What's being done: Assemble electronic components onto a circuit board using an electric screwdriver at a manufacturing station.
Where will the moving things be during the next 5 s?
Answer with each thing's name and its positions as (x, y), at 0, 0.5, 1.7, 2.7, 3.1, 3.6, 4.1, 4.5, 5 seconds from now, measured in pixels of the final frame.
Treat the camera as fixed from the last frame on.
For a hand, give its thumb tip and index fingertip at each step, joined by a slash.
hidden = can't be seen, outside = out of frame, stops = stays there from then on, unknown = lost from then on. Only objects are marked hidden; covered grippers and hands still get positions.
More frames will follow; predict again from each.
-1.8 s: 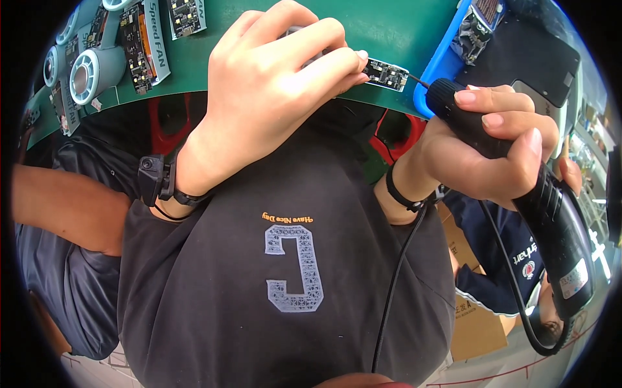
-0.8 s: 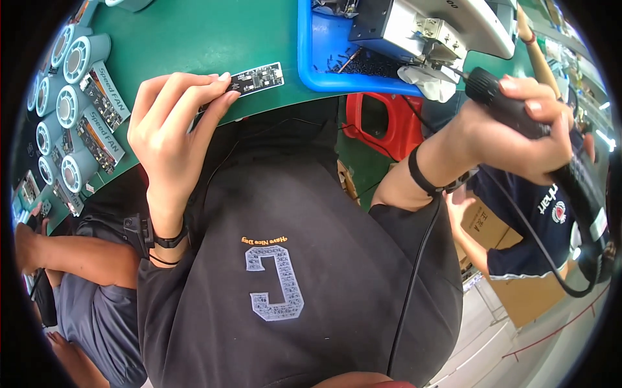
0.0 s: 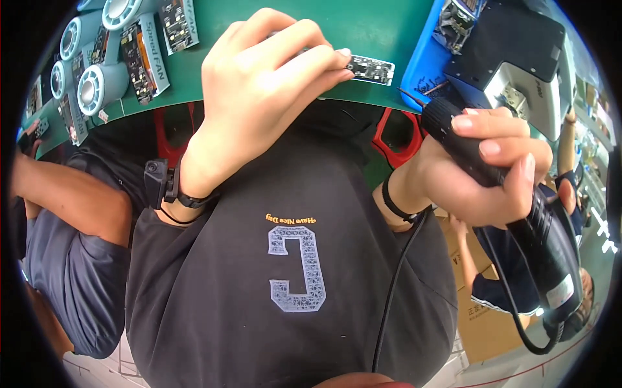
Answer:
black corded electric screwdriver: (520, 199) (517, 185) (565, 225) (538, 224) (515, 168) (538, 148) (528, 140) (537, 203) (533, 226)
light blue handheld fan with exposed circuit board: (321, 62) (318, 63) (342, 63) (334, 67) (335, 67) (339, 66) (335, 70) (329, 68) (337, 73)
left hand: (340, 69)/(350, 53) (342, 72)/(352, 55) (353, 72)/(358, 62) (345, 69)/(340, 18) (341, 77)/(338, 26) (348, 72)/(346, 36) (347, 86)/(343, 38) (346, 79)/(341, 38) (341, 56)/(344, 57)
right hand: (539, 183)/(520, 161) (513, 132)/(564, 133) (577, 198)/(566, 184) (562, 229)/(524, 173) (505, 91)/(472, 73) (538, 100)/(487, 79) (517, 92)/(472, 60) (563, 197)/(521, 149) (557, 234)/(519, 197)

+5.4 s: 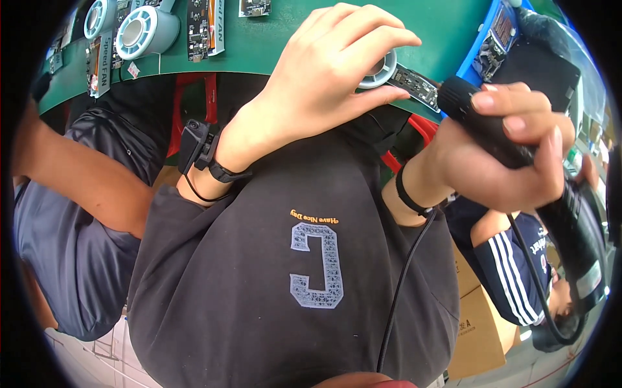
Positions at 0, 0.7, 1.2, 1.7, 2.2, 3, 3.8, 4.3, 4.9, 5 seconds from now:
black corded electric screwdriver: (549, 184) (539, 127) (532, 141) (551, 235) (566, 184) (516, 166) (503, 173) (512, 207) (487, 141) (491, 137)
light blue handheld fan with exposed circuit board: (394, 75) (391, 69) (381, 68) (377, 64) (376, 62) (386, 64) (391, 66) (384, 3) outside outside
left hand: (397, 67)/(424, 43) (394, 80)/(417, 38) (387, 83)/(399, 45) (372, 73)/(386, 36) (370, 71)/(387, 33) (386, 76)/(400, 41) (381, 71)/(403, 47) (376, 20)/outside unknown
right hand: (560, 173)/(530, 141) (519, 79)/(529, 57) (498, 71)/(517, 56) (565, 213)/(559, 200) (566, 161)/(574, 156) (521, 165)/(503, 149) (476, 113)/(505, 104) (518, 155)/(559, 164) (456, 114)/(514, 98) (459, 104)/(517, 97)

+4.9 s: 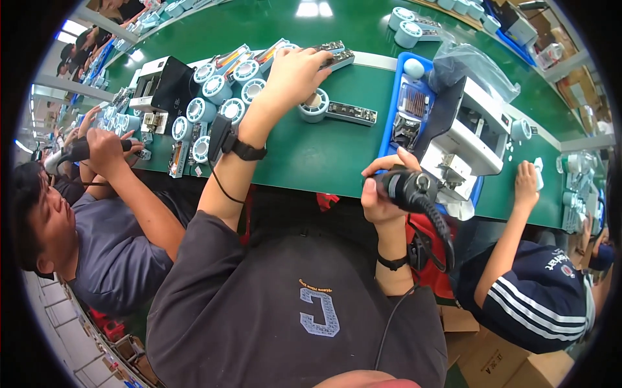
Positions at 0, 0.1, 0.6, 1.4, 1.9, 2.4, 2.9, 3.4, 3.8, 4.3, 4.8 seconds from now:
black corded electric screwdriver: (400, 188) (407, 185) (514, 268) (498, 183) (420, 181) (407, 175) (403, 177) (522, 223) (507, 179) (415, 198) (404, 182)
light blue handheld fan with exposed circuit board: (321, 64) (323, 65) (328, 146) (313, 166) (319, 169) (317, 169) (322, 169) (321, 167) (319, 168) (318, 166) (314, 167)
left hand: (325, 65)/(326, 59) (327, 67)/(328, 60) (320, 149)/(333, 138) (319, 173)/(326, 160) (328, 179)/(337, 161) (332, 163)/(330, 156) (330, 178)/(336, 162) (327, 174)/(331, 161) (325, 175)/(330, 161) (339, 158)/(336, 149) (335, 160)/(328, 153)
right hand: (368, 180)/(405, 147) (372, 173)/(410, 145) (531, 278)/(558, 249) (495, 175)/(507, 150) (442, 181)/(416, 164) (398, 154)/(423, 121) (395, 163)/(406, 132) (529, 206)/(523, 184) (499, 165)/(509, 153) (429, 186)/(415, 182) (408, 168)/(392, 178)

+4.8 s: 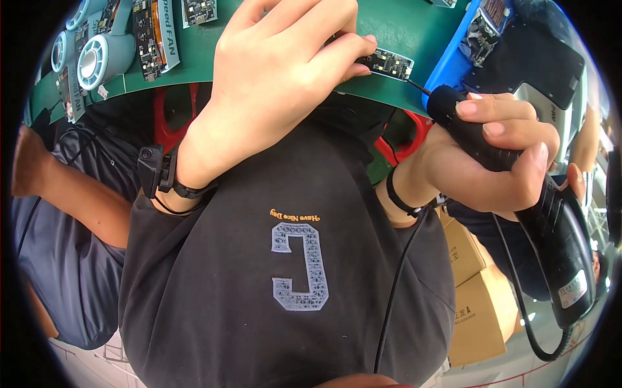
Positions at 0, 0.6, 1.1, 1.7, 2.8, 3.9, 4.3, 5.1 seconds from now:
black corded electric screwdriver: (533, 189) (531, 190) (521, 193) (513, 174) (566, 237) (556, 216) (526, 201) (507, 149)
light blue handheld fan with exposed circuit board: (340, 50) (348, 53) (346, 54) (347, 50) (355, 61) (339, 61) (342, 61) (353, 67)
left hand: (379, 42)/(381, 31) (374, 47)/(378, 34) (372, 42)/(377, 26) (337, 33)/(348, 18) (367, 77)/(391, 60) (337, 66)/(340, 21) (340, 68)/(344, 20) (352, 52)/(362, 34)
right hand: (549, 177)/(509, 152) (545, 177)/(524, 144) (527, 155)/(550, 132) (535, 173)/(558, 154) (582, 217)/(591, 216) (569, 187)/(581, 193) (557, 199)/(543, 175) (490, 91)/(470, 68)

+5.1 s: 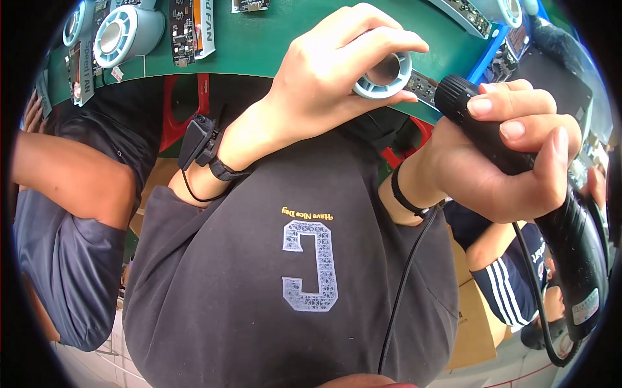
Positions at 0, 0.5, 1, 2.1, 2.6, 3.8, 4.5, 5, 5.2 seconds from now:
black corded electric screwdriver: (546, 184) (557, 170) (545, 258) (512, 233) (514, 225) (381, 168) (337, 69) hidden hidden
light blue handheld fan with exposed circuit board: (455, 12) (455, 12) (455, 12) (455, 12) (455, 12) (474, 13) hidden hidden hidden
light blue handheld fan with exposed circuit board: (408, 81) (416, 88) (397, 77) (410, 86) (412, 82) (512, 128) hidden hidden hidden
left hand: (403, 65)/(428, 54) (408, 67)/(429, 53) (386, 82)/(400, 43) (399, 79)/(424, 53) (404, 80)/(428, 50) (422, 30)/(430, 4) unknown
right hand: (541, 138)/(528, 115) (547, 104)/(561, 89) (564, 233)/(562, 229) (543, 239)/(544, 216) (532, 191)/(580, 191) (371, 119)/(403, 134) (337, 64)/(331, 47) (333, 57)/(333, 40) (328, 59)/(328, 37)

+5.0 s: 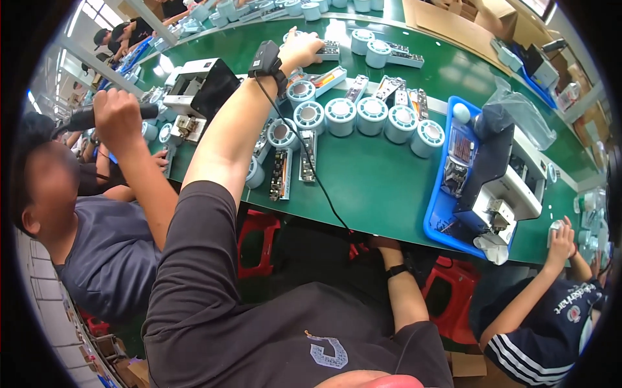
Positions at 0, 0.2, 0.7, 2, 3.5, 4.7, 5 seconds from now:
black corded electric screwdriver: hidden hidden hidden (477, 229) (470, 215) (534, 217) (498, 247)
light blue handheld fan with exposed circuit board: (426, 127) (426, 127) (431, 116) (372, 195) (370, 193) (375, 201) (375, 209)
left hand: (319, 61)/(322, 49) (341, 55)/(341, 45) (439, 150)/(432, 135) (373, 202)/(383, 191) (378, 201)/(383, 188) (383, 209)/(391, 197) (382, 217)/(392, 203)
right hand: (369, 232)/(368, 218) (366, 236)/(366, 217) (364, 243)/(359, 224) (475, 204)/(492, 200) (464, 217)/(475, 178) (558, 205)/(538, 201) (540, 235)/(526, 215)

